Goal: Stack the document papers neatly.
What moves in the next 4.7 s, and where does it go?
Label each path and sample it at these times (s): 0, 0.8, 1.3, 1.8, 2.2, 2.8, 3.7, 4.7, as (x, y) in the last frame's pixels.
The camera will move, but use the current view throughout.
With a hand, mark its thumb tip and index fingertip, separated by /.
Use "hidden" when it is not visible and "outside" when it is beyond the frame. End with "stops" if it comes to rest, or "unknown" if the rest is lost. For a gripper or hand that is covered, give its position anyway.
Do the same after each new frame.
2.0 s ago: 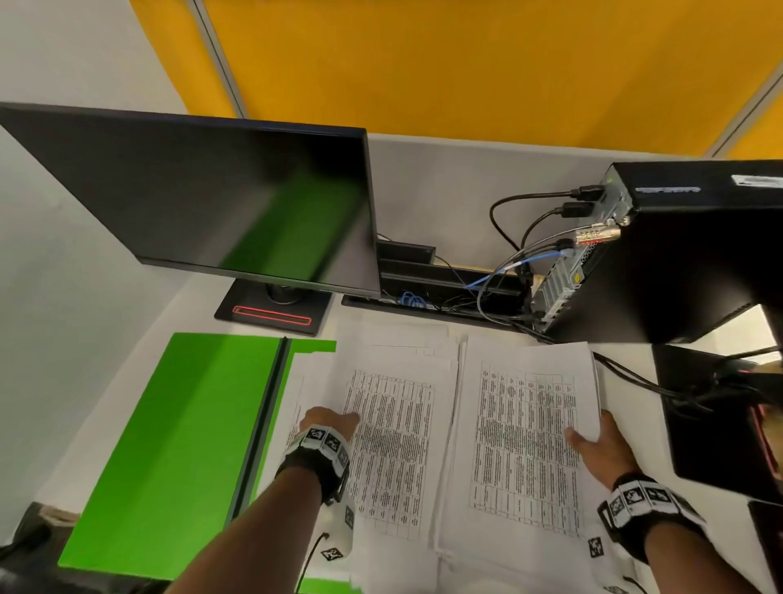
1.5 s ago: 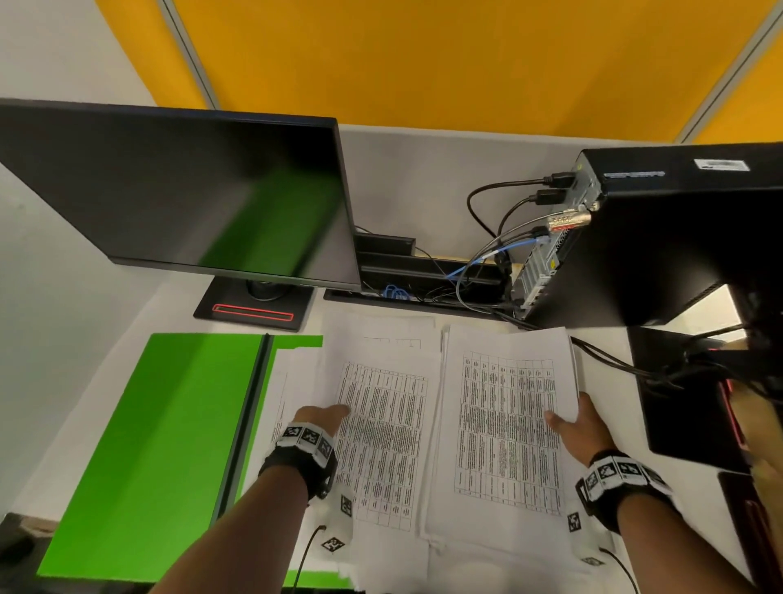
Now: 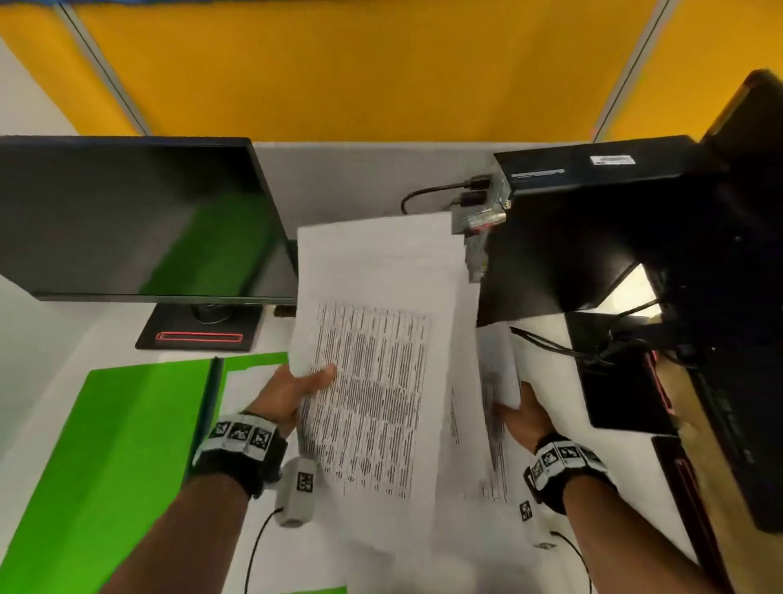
stack of papers with printed table: (377, 386) (424, 432) (425, 452) (444, 453) (444, 440) (441, 436) (435, 442) (438, 457)
stack of papers with printed table: (499, 423) (500, 403) (499, 407) hidden hidden hidden hidden hidden
left hand: (343, 375)/(341, 355) (386, 402)/(342, 370) (372, 403)/(353, 370) (412, 385)/(376, 343) (407, 335)/(395, 314) (422, 343)/(422, 330) (411, 349)/(400, 323) (388, 389)/(363, 370)
right hand: (490, 402)/(506, 385) (490, 403)/(510, 372) (497, 404)/(509, 385) (492, 396)/(497, 386) (484, 379)/(511, 346) (470, 347)/(481, 318) (468, 349)/(480, 333) (476, 375)/(490, 347)

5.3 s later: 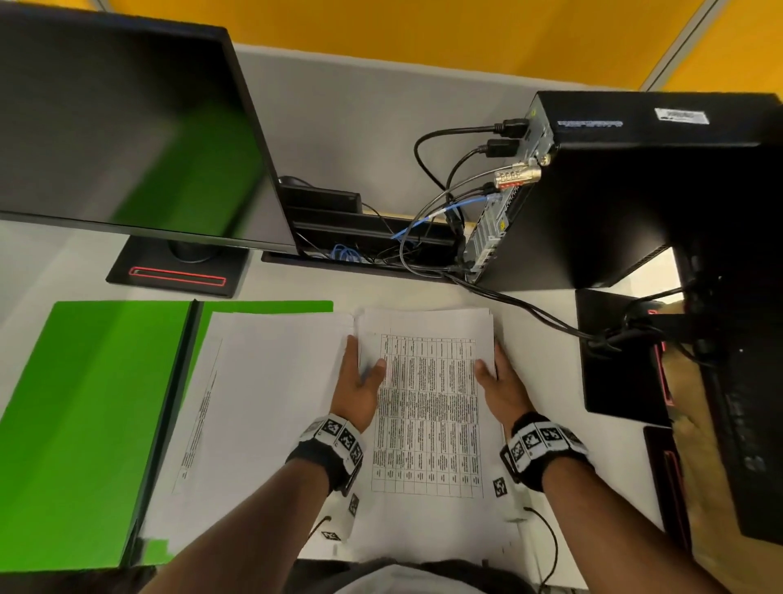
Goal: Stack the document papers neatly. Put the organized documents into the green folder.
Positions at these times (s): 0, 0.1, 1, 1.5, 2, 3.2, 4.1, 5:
stack of papers with printed table: (427, 426) (426, 427) (429, 423) (432, 419) (432, 420) (429, 423) (428, 422) (483, 418)
stack of blank white papers: (254, 423) (254, 423) (272, 428) (279, 428) (293, 425) (292, 427) (288, 427) (395, 407)
left hand: (381, 361)/(354, 338) (376, 360)/(352, 336) (282, 392)/(248, 372) (258, 400)/(179, 402) (254, 387)/(202, 389) (271, 404)/(209, 403) (264, 383)/(247, 374) (369, 362)/(359, 341)

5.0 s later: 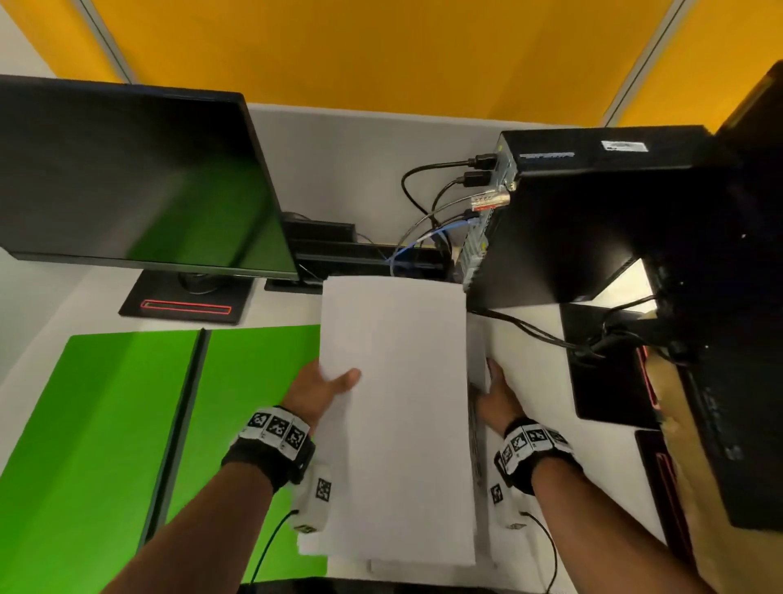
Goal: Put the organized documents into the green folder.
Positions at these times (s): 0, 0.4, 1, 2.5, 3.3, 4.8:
stack of blank white papers: (394, 419) (404, 446) (420, 428) (411, 429) (422, 404) (267, 416)
left hand: (367, 373)/(357, 356) (371, 404)/(334, 371) (421, 338)/(412, 309) (413, 312)/(396, 297) (364, 366)/(359, 349) (215, 378)/(205, 360)
right hand: (465, 385)/(486, 359) (466, 370)/(487, 350) (474, 362)/(487, 344) (447, 381)/(453, 371) (464, 375)/(475, 343) (302, 360)/(326, 327)

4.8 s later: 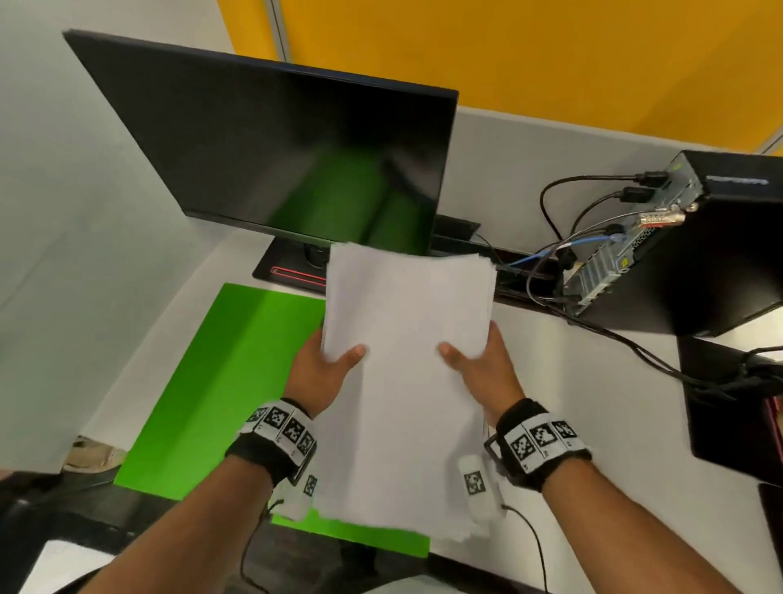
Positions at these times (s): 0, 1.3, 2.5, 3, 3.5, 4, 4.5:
green folder: (232, 392) (232, 392) (232, 392) (268, 431) (253, 407) (333, 397) (354, 410)
stack of blank white papers: (404, 389) (369, 414) (360, 412) (364, 412) (365, 408) (395, 406) (415, 405)
left hand: (364, 346)/(352, 329) (321, 406)/(300, 375) (288, 400)/(293, 393) (164, 446)/(123, 464) (118, 442)/(101, 428) (307, 422)/(308, 406) (305, 445)/(262, 421)
right hand: (443, 344)/(464, 318) (403, 363)/(425, 345) (404, 351)/(422, 339) (397, 366)/(427, 351) (397, 375)/(429, 359) (411, 361)/(421, 367) (405, 403)/(413, 361)

